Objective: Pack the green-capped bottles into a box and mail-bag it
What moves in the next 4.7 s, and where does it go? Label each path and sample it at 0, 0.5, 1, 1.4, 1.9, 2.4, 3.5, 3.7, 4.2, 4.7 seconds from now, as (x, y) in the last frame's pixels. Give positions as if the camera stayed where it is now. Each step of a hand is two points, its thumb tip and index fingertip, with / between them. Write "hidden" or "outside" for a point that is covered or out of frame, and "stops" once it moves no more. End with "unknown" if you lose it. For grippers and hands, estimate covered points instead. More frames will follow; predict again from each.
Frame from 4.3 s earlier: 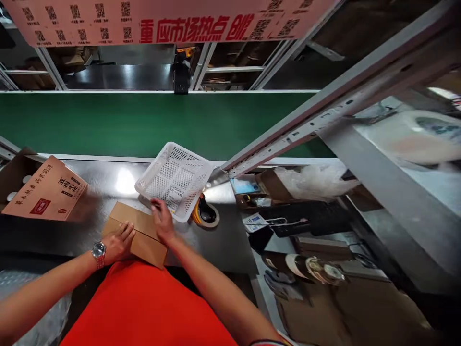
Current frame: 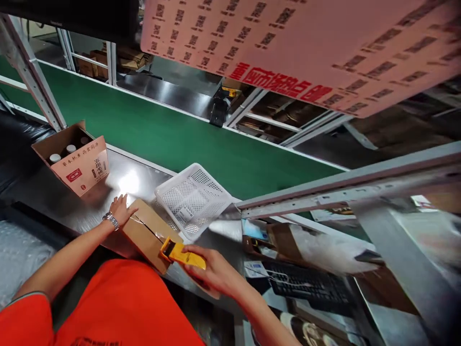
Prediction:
small brown cardboard box: (148, 235) (160, 234) (173, 237) (170, 242) (170, 245) (156, 241) (145, 235) (149, 234) (145, 230) (149, 228)
yellow tape dispenser: (185, 260) (194, 271) (197, 282) (189, 268) (234, 305) (173, 263) (158, 233) (191, 269) (188, 260) (220, 266)
left hand: (136, 207)/(128, 195) (176, 225)/(172, 212) (177, 227)/(167, 229) (177, 225)/(168, 228) (183, 234)/(179, 240) (154, 227)/(146, 237) (141, 201)/(134, 197) (139, 200)/(130, 199) (136, 196)/(127, 191) (159, 222)/(160, 204)
right hand: (185, 261)/(178, 248) (196, 288)/(186, 267) (200, 298)/(190, 278) (187, 273)/(180, 261) (235, 317)/(225, 291) (175, 282)/(171, 260) (160, 241)/(158, 228) (196, 282)/(187, 265) (186, 267)/(183, 253) (196, 254)/(203, 247)

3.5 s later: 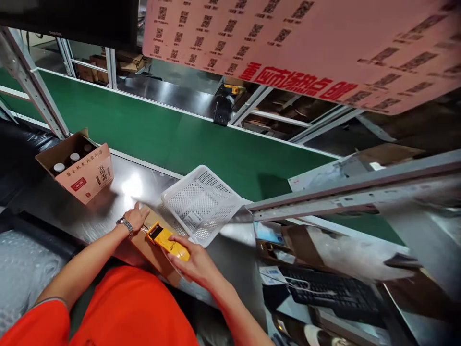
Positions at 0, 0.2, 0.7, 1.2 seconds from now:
small brown cardboard box: (153, 246) (156, 244) (151, 239) (157, 237)
yellow tape dispenser: (168, 245) (206, 285) (201, 272) (235, 276)
left hand: (147, 209)/(140, 205) (146, 208)/(136, 206) (142, 204)/(133, 198) (168, 231)/(167, 212)
right hand: (171, 255)/(167, 239) (212, 300)/(200, 279) (199, 280)/(195, 264) (208, 263)/(215, 256)

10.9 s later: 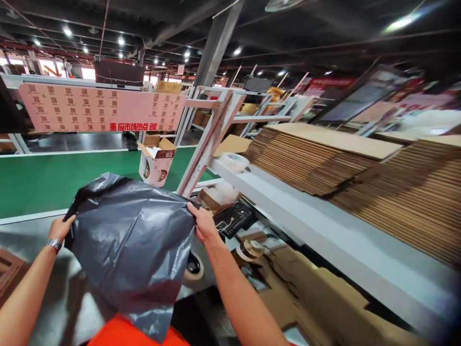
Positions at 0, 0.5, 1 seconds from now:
dark gray plastic mail bag: (133, 248) (155, 223) (144, 210)
left hand: (78, 215)/(74, 223) (94, 209)/(93, 221) (115, 200)/(109, 189)

